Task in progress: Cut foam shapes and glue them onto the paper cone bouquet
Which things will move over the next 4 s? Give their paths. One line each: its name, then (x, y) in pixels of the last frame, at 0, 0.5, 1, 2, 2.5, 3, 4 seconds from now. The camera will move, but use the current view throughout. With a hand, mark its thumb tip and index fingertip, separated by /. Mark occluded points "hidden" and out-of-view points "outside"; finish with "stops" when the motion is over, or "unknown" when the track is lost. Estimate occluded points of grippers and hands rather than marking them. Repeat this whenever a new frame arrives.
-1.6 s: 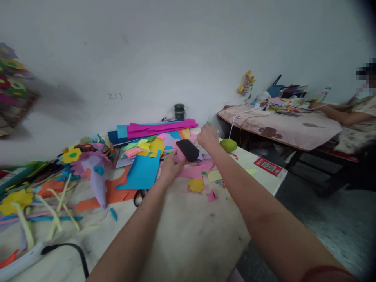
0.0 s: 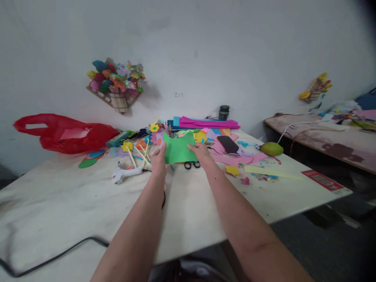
green foam sheet: (179, 149) (180, 150) (176, 140) (178, 140) (177, 141) (179, 144) (175, 140)
left hand: (167, 144)/(167, 150) (173, 148)/(173, 148) (168, 144)/(169, 143) (179, 148)/(178, 147) (174, 145)/(173, 147) (177, 146)/(177, 150) (175, 147)/(172, 150)
right hand: (185, 145)/(188, 148) (188, 142)/(191, 146) (173, 150)/(177, 154) (178, 149)/(182, 150) (178, 151)/(181, 151) (176, 152)/(180, 153) (177, 147)/(176, 155)

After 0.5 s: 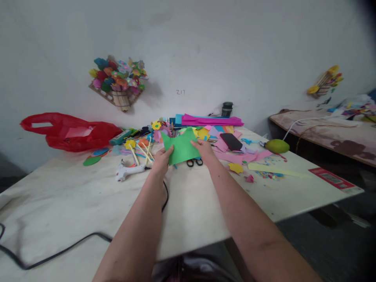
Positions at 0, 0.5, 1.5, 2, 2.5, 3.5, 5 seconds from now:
green foam sheet: (182, 147) (178, 138) (180, 137) (179, 138) (181, 141) (177, 138) (174, 144)
right hand: (191, 140)/(193, 143) (175, 147)/(179, 151) (181, 147)/(184, 148) (180, 149)/(183, 149) (178, 149)/(182, 150) (179, 144)/(178, 152) (178, 149)/(188, 145)

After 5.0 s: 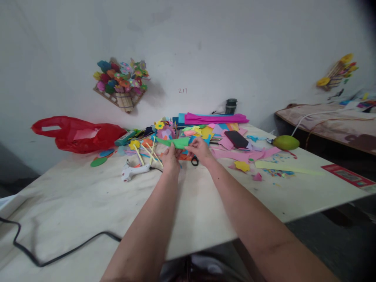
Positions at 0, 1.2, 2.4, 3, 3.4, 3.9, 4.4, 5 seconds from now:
green foam sheet: (178, 143) (182, 134) (180, 136) (185, 138) (181, 139) (181, 141) (178, 140) (171, 143)
left hand: (174, 140)/(174, 147) (186, 144)/(182, 142) (173, 139)/(177, 144) (174, 138)/(177, 147) (168, 140)/(175, 143) (180, 141)/(178, 148) (181, 142)/(178, 149) (176, 142)/(174, 145)
right hand: (182, 148)/(192, 144) (185, 144)/(190, 149) (184, 143)/(188, 139) (180, 145)/(185, 150) (180, 146)/(184, 151) (188, 139)/(187, 147) (190, 142)/(189, 148) (198, 157)/(196, 154)

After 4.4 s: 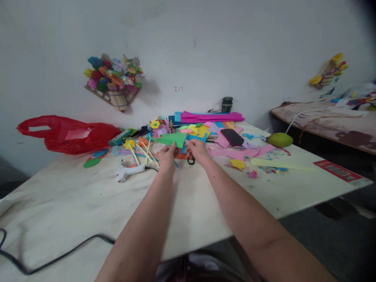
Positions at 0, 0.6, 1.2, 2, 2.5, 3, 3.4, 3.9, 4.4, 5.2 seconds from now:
green foam sheet: (173, 139) (166, 142) (159, 140) (159, 143) (162, 143) (162, 143) (165, 143) (165, 142) (165, 142) (160, 141)
black-handled scissors: (191, 159) (191, 158) (194, 155) (180, 155) (178, 151) (177, 149) (177, 148) (178, 148) (178, 148) (175, 151)
left hand: (177, 141)/(173, 148) (172, 141)/(169, 145) (163, 139)/(161, 142) (163, 141)/(162, 143) (168, 144)/(168, 144) (170, 143)/(173, 147) (172, 143)/(175, 145) (172, 143)/(177, 147) (172, 142)/(178, 145) (164, 140)/(172, 143)
right hand: (186, 141)/(185, 147) (194, 156)/(192, 153) (189, 154)/(192, 154) (177, 156)/(180, 159) (171, 149)/(176, 152) (170, 148)/(175, 151) (170, 146)/(176, 150) (172, 144)/(176, 150) (171, 145)/(175, 149) (166, 148)/(174, 152)

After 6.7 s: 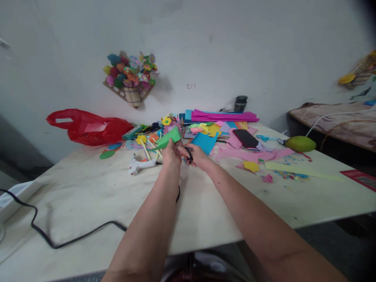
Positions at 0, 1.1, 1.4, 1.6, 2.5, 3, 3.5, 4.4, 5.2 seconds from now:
left hand: (171, 137)/(171, 135) (165, 139)/(166, 137) (164, 139)/(166, 137) (162, 140)/(165, 137) (160, 139)/(162, 136) (162, 138)/(163, 137) (162, 137)/(163, 135) (158, 134)/(164, 135) (175, 138)/(169, 134)
right hand: (177, 148)/(182, 151) (177, 153)/(184, 156) (177, 154)/(185, 157) (178, 155)/(185, 157) (182, 158)/(187, 159) (180, 157)/(186, 159) (181, 159)/(187, 159) (181, 160)/(186, 159) (178, 156)/(185, 155)

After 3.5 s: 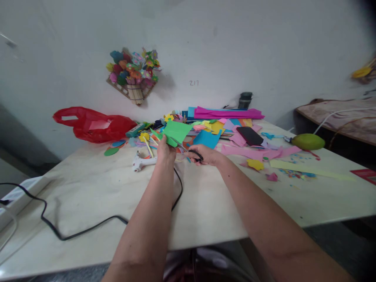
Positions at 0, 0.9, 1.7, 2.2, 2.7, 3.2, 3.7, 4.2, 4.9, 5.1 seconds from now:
left hand: (165, 135)/(166, 132) (161, 131)/(167, 133) (178, 136)/(172, 132) (180, 137)/(173, 134) (178, 139)/(173, 133) (177, 140)/(173, 134) stops

